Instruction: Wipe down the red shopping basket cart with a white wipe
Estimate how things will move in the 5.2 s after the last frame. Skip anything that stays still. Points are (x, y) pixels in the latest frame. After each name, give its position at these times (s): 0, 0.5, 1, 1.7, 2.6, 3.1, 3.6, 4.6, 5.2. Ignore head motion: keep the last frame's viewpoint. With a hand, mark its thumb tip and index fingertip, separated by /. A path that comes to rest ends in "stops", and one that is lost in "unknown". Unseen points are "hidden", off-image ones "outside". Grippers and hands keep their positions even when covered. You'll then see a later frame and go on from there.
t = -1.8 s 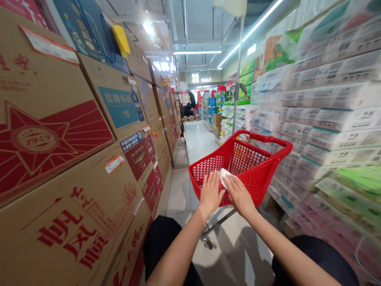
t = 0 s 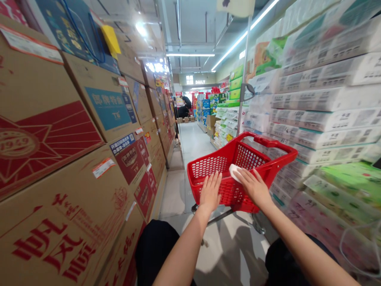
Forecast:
red shopping basket cart: (239, 175) (237, 174) (237, 173) (236, 174) (235, 174) (234, 171) (229, 170) (233, 169) (224, 169)
white wipe: (235, 172) (248, 167) (245, 165) (240, 170) (234, 173) (239, 166) (225, 173) (229, 180) (221, 186)
left hand: (221, 195)/(222, 175) (223, 196)/(222, 175) (222, 196)/(222, 176) (221, 197)/(221, 177) (225, 198)/(224, 177) (209, 197)/(212, 177) (208, 200)/(210, 179) (213, 195)/(213, 181) (212, 199)/(209, 180)
right hand: (247, 183)/(235, 172) (256, 176)/(246, 167) (257, 180)/(246, 169) (252, 178)/(240, 170) (242, 183)/(234, 173) (251, 180)/(239, 168) (236, 181)/(226, 172) (241, 190)/(230, 179) (230, 197)/(219, 185)

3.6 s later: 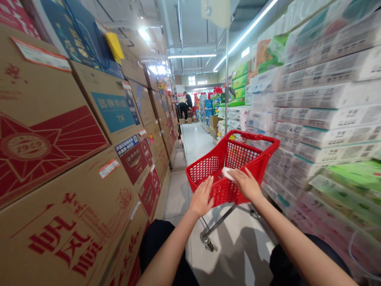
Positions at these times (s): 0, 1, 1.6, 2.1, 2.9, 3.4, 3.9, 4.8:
red shopping basket cart: (231, 169) (235, 169) (227, 169) (228, 170) (227, 168) (228, 170) (227, 169) (221, 172)
white wipe: (227, 172) (232, 179) (223, 185) (235, 187) (239, 184) (238, 187) (249, 188) (253, 181)
left hand: (211, 199)/(213, 179) (216, 195)/(215, 181) (214, 198)/(212, 180) (215, 196)/(216, 179) (216, 195)/(222, 176) (227, 198)/(233, 178) (230, 192)/(234, 174) (232, 194)/(239, 176)
right hand: (239, 181)/(228, 172) (244, 190)/(233, 179) (232, 197)/(221, 185) (247, 201)/(236, 187) (251, 200)/(244, 186) (245, 203)/(239, 188) (254, 198)/(253, 183) (252, 200)/(254, 185)

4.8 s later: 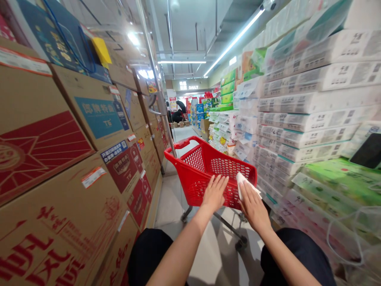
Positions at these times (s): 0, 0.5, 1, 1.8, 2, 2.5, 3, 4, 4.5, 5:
red shopping basket cart: (212, 175) (216, 174) (219, 176) (223, 180) (222, 181) (224, 181) (223, 180) (219, 176) (216, 177) (214, 175)
white wipe: (241, 182) (248, 180) (235, 175) (222, 176) (213, 176) (211, 174) (242, 181) (241, 180) (248, 186) (239, 188)
left hand: (223, 196)/(229, 178) (220, 194)/(224, 174) (213, 190)/(219, 172) (207, 186)/(209, 170) (208, 184)/(209, 165) (206, 187)/(211, 168) (208, 188)/(213, 172) (222, 194)/(223, 176) (216, 194)/(220, 177) (218, 185)/(212, 172)
right hand: (241, 200)/(242, 185) (252, 194)/(251, 180) (241, 191)/(237, 177) (226, 187)/(224, 174) (215, 185)/(212, 172) (220, 188)/(213, 174) (251, 196)/(245, 180) (247, 195)/(241, 179) (257, 195)/(250, 182) (249, 205)/(241, 189)

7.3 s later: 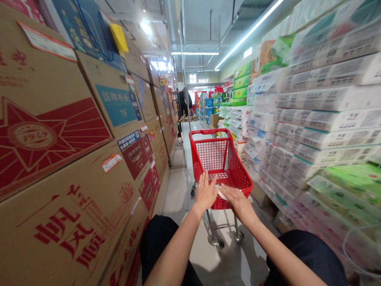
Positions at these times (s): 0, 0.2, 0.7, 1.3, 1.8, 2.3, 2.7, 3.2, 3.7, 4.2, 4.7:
red shopping basket cart: (219, 168) (219, 168) (220, 168) (222, 171) (222, 171) (224, 171) (222, 171) (224, 167) (224, 167) (229, 167) (239, 170)
white wipe: (221, 193) (228, 187) (236, 187) (220, 193) (232, 180) (222, 193) (228, 175) (210, 186) (215, 185) (219, 181) (240, 165)
left hand: (214, 189)/(217, 175) (213, 189)/(217, 175) (212, 187)/(215, 172) (215, 187)/(216, 176) (215, 188)/(219, 175) (206, 188)/(212, 174) (203, 186)/(209, 172) (197, 176)/(195, 165) (206, 183)/(204, 171) (206, 184)/(206, 172) (211, 180)/(208, 170)
right hand: (230, 199)/(218, 188) (243, 200)/(232, 188) (247, 199)/(238, 187) (234, 205)/(218, 194) (249, 189)/(236, 181) (237, 204)/(224, 195) (237, 180)/(230, 174) (218, 194)/(210, 186) (224, 185)/(216, 181) (229, 186)/(220, 180) (250, 176)/(243, 163)

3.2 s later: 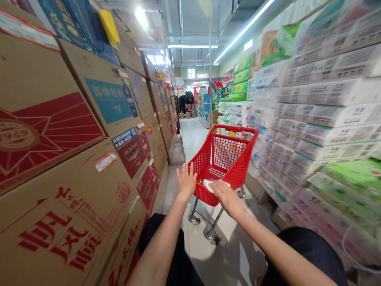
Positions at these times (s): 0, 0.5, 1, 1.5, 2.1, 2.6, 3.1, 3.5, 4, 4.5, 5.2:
red shopping basket cart: (223, 165) (223, 165) (228, 165) (238, 168) (244, 171) (246, 171) (244, 171) (245, 171) (247, 171) (247, 173) (243, 172)
white wipe: (209, 185) (214, 183) (218, 180) (239, 163) (215, 176) (224, 174) (214, 175) (209, 178) (231, 174) (216, 178) (209, 177)
left hand: (195, 174)/(193, 163) (205, 181)/(202, 170) (205, 183)/(205, 170) (209, 179)/(207, 168) (207, 188)/(208, 170) (208, 189)/(207, 168) (209, 191)/(205, 169) (211, 191)/(207, 169) (213, 192)/(210, 169) (206, 191)/(207, 171) (199, 190)/(201, 170)
right hand: (217, 193)/(209, 185) (224, 184)/(215, 180) (228, 184)/(219, 178) (250, 174)/(243, 160) (225, 187)/(213, 177) (228, 183)/(220, 172) (225, 189)/(215, 178) (214, 192)/(207, 180) (240, 185)/(230, 172) (229, 189)/(218, 178) (221, 190)/(210, 179)

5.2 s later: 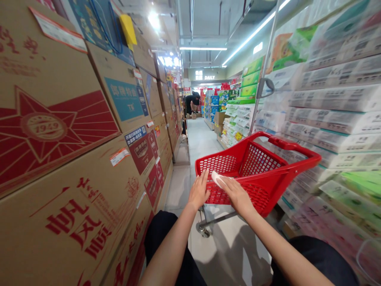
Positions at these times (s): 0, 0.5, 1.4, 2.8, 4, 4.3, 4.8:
white wipe: (217, 178) (217, 177) (231, 176) (248, 170) (238, 175) (234, 175) (250, 170)
left hand: (206, 190)/(208, 171) (207, 191)/(208, 171) (217, 194)/(222, 175) (219, 195)/(221, 176) (221, 197)/(224, 177) stops
right hand: (229, 191)/(218, 180) (225, 190)/(217, 177) (241, 188)/(232, 176) (261, 182)/(250, 169) (251, 186)/(238, 174) (244, 187)/(235, 174) (263, 182)/(252, 169)

